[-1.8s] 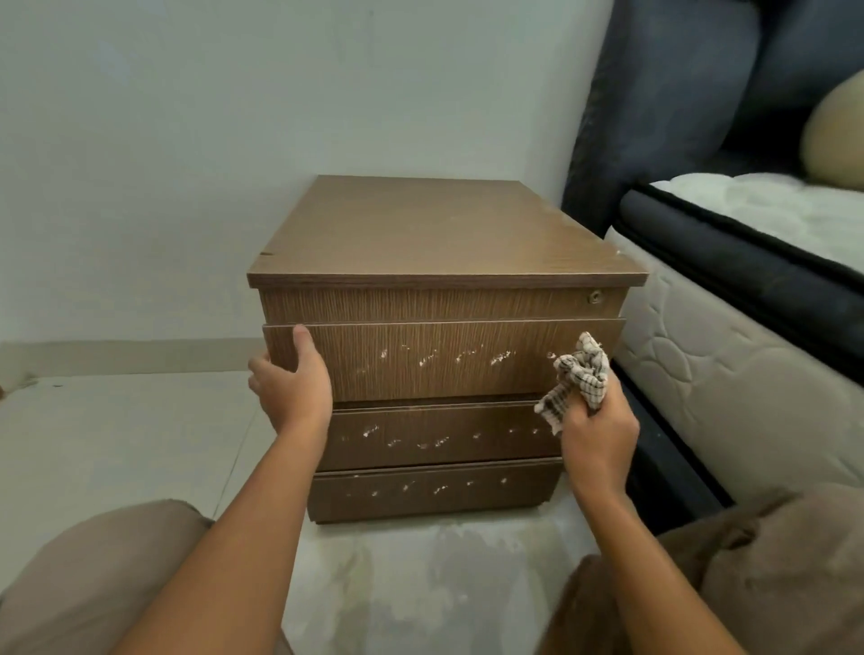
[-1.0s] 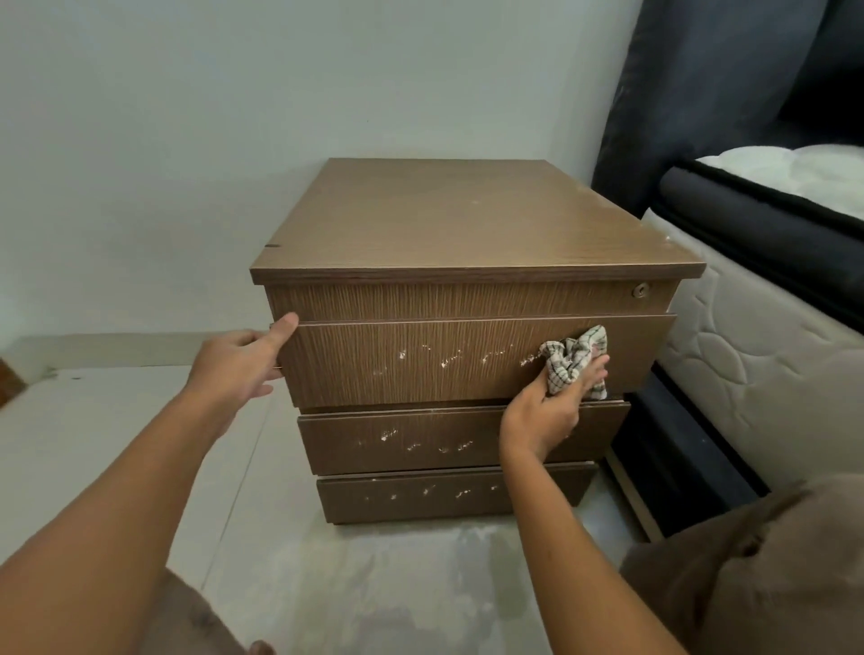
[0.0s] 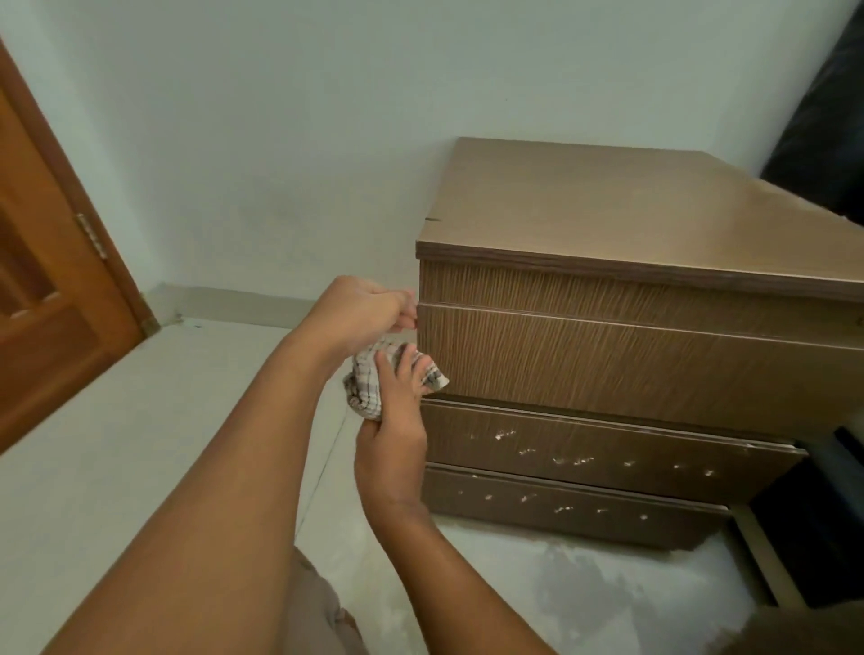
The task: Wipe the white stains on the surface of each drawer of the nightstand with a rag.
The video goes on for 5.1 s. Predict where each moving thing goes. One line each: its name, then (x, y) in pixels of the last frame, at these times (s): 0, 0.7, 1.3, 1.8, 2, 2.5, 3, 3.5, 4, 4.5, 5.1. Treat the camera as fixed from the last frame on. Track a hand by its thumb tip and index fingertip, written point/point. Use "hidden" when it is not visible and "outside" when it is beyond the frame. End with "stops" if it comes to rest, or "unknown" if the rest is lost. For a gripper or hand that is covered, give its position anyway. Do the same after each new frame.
checkered rag: (389, 377) (432, 378) (528, 466) (783, 465) outside (820, 462) (761, 462) (579, 437) (439, 418) (387, 403) (547, 484)
brown wooden drawer: (594, 455) (594, 455) (594, 455) (584, 456) (597, 457) (579, 466) (575, 465) (560, 469) (591, 469) (598, 466) (602, 453)
left hand: (409, 291)/(417, 313) (421, 301)/(419, 318) (433, 384)/(432, 377) (447, 398)/(418, 400) (446, 399)/(416, 403) (443, 407)/(414, 412) (445, 403)/(417, 410) (403, 418)/(399, 418) (410, 456)/(419, 424) (408, 467)/(413, 451) (432, 435)/(412, 417)
right hand: (383, 415)/(384, 347) (439, 401)/(417, 358) (538, 453)/(509, 448) (775, 493)/(783, 446) outside (837, 494)/(827, 442) (777, 477)/(746, 449) (590, 447)/(573, 425) (452, 428)/(443, 409) (388, 397)/(380, 372) (553, 459)/(543, 456)

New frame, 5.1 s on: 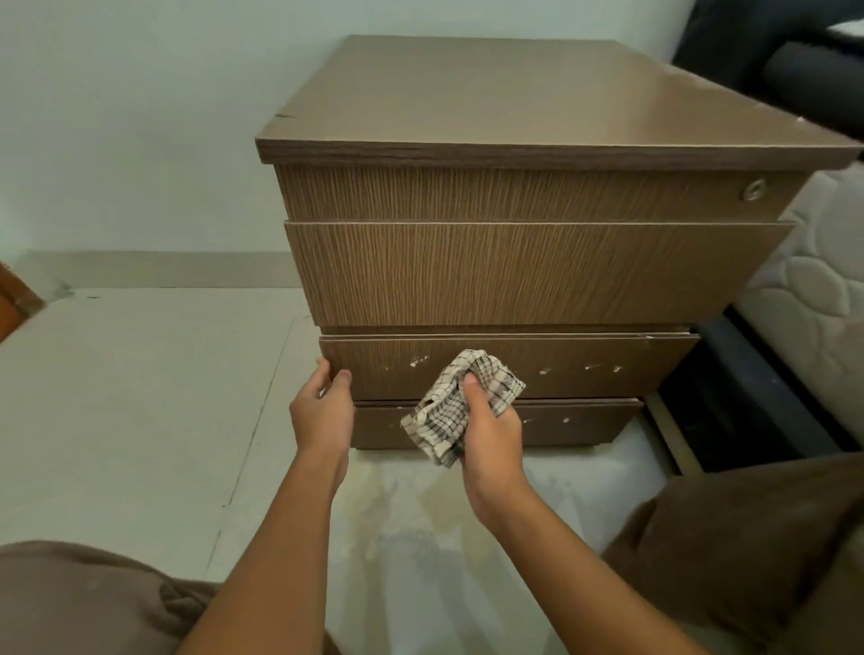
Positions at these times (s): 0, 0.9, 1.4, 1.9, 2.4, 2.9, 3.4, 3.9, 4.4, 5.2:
checkered rag: (460, 402) (669, 367) (535, 369) (391, 371) (347, 451) (368, 390) (342, 454) (509, 425) (645, 423) (605, 416)
brown wooden drawer: (527, 424) (527, 424) (527, 424) (527, 424) (527, 424) (527, 424) (527, 424) (469, 421) (489, 421) (487, 437)
left hand: (343, 372)/(323, 357) (336, 332)/(333, 354) (337, 330)/(336, 346) (318, 344)/(337, 346) (314, 340)/(334, 355) (315, 342)/(334, 343) (328, 333)/(328, 340) (341, 403)/(339, 401) (347, 401)/(346, 409) (343, 416)/(346, 424)
right hand: (464, 377)/(456, 376) (651, 365)/(673, 365) (508, 369)/(575, 364) (369, 392)/(413, 351) (356, 456)/(350, 421) (356, 387)/(352, 384) (342, 446)/(329, 442) (508, 438)/(511, 405) (639, 449)/(655, 418) (609, 427)/(600, 401)

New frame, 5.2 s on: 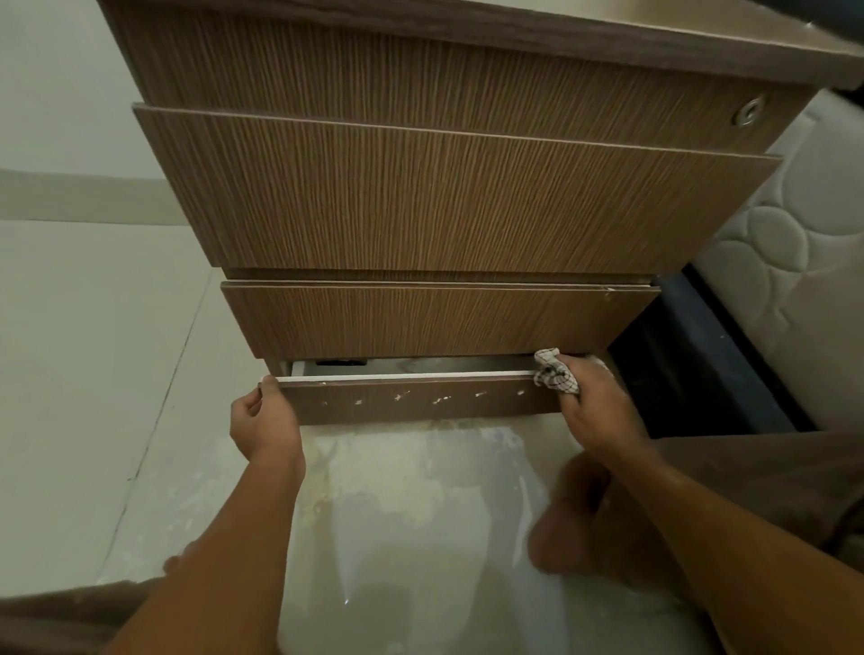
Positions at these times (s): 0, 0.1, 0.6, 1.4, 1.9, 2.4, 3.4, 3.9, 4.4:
checkered rag: (556, 373) (536, 376) (398, 383) (244, 387) (226, 381) (225, 364) (551, 414) (579, 384) (514, 386)
left hand: (265, 378)/(270, 387) (265, 379)/(270, 386) (262, 392)/(273, 389) (235, 406)/(266, 391) (237, 413)/(268, 395) (244, 404)/(265, 394) (262, 366)/(269, 375) stops
right hand: (560, 385)/(552, 358) (542, 389)/(529, 364) (410, 406)/(397, 370) (261, 396)/(239, 374) (260, 391)/(218, 366) (231, 359)/(212, 337) (544, 424)/(563, 410) (573, 371)/(577, 378) (497, 377)/(498, 378)

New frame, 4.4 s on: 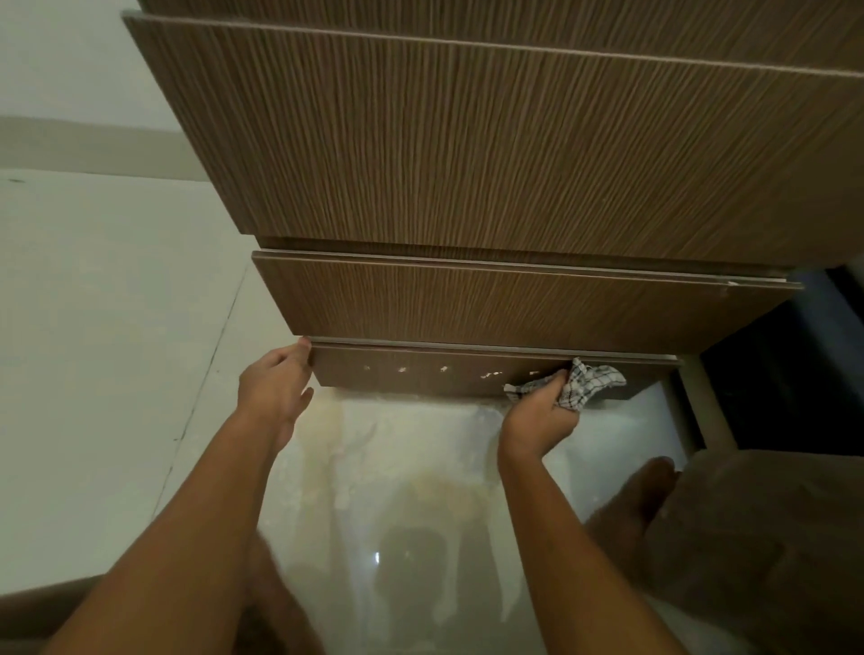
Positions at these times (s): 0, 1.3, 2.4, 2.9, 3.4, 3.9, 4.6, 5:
checkered rag: (578, 385) (327, 375) (303, 375) (281, 380) (281, 263) hidden hidden outside
left hand: (306, 341)/(314, 350) (312, 340)/(318, 349) (293, 336)/(295, 349) (245, 347)/(266, 357) (297, 260)/(317, 219) unknown
right hand: (559, 374)/(558, 373) (301, 375)/(305, 366) (286, 380)/(282, 373) (288, 368)/(278, 356) (321, 168)/(249, 156) unknown

